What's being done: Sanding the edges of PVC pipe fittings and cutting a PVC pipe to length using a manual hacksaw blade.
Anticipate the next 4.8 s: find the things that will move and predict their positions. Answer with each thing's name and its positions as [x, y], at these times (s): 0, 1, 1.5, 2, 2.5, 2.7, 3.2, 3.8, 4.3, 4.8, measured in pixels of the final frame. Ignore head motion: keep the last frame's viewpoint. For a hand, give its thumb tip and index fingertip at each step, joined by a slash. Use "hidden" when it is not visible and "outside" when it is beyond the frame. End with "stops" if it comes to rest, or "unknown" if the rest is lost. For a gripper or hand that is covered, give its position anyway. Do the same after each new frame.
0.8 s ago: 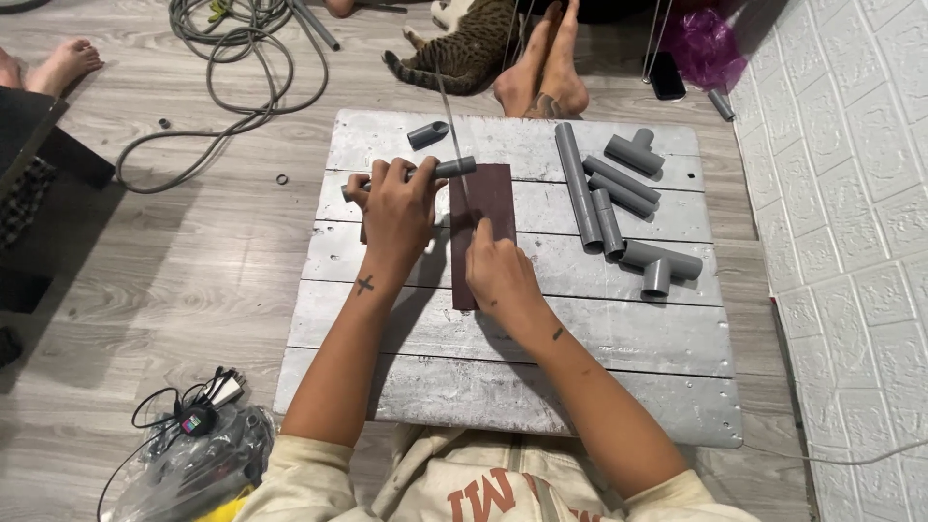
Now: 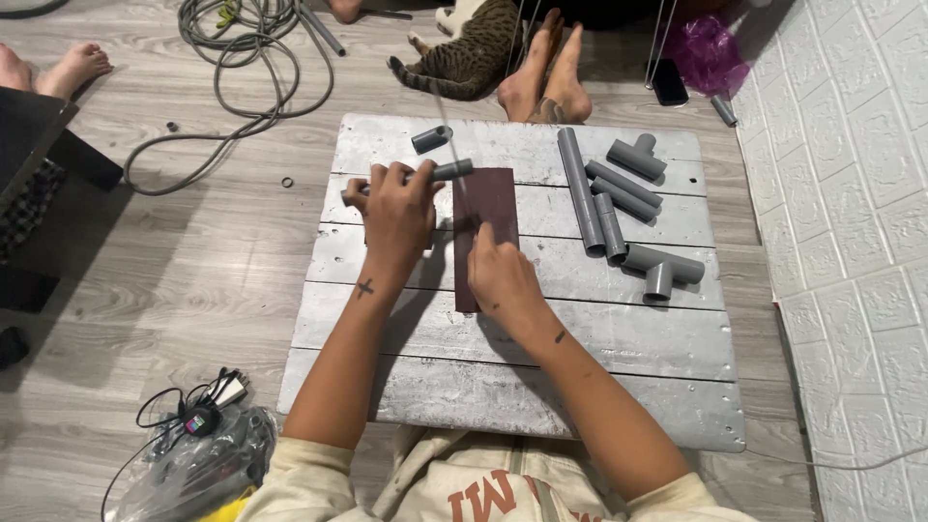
gray PVC pipe: [409, 181] [393, 172] [397, 177] [397, 177] [392, 171] [403, 178] [399, 174] [399, 178] [390, 169] [390, 169]
left hand: [441, 179]/[433, 163] [425, 167]/[415, 151] [430, 173]/[421, 160] [430, 173]/[422, 158] [423, 167]/[414, 151] [435, 174]/[427, 158] [431, 172]/[422, 158] [433, 174]/[422, 163] [422, 166]/[410, 152] [419, 165]/[408, 150]

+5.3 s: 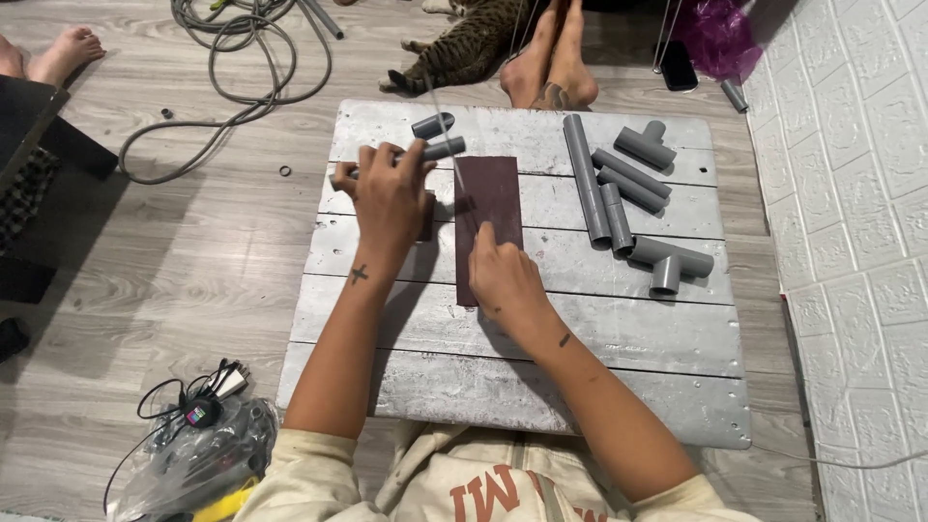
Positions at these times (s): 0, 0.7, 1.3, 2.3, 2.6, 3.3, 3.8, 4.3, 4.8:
gray PVC pipe: [400, 161] [401, 163] [411, 169] [396, 160] [377, 156] [383, 161] [382, 153] [406, 162] [400, 164]
thin hacksaw blade: [450, 149] [450, 152] [460, 148] [446, 151] [437, 166] [438, 163] [439, 162] [454, 146] [451, 153]
left hand: [431, 159]/[425, 143] [435, 161]/[424, 146] [444, 164]/[434, 149] [428, 156]/[419, 139] [410, 151]/[400, 138] [414, 155]/[405, 142] [414, 146]/[401, 131] [439, 159]/[430, 144] [431, 160]/[424, 143]

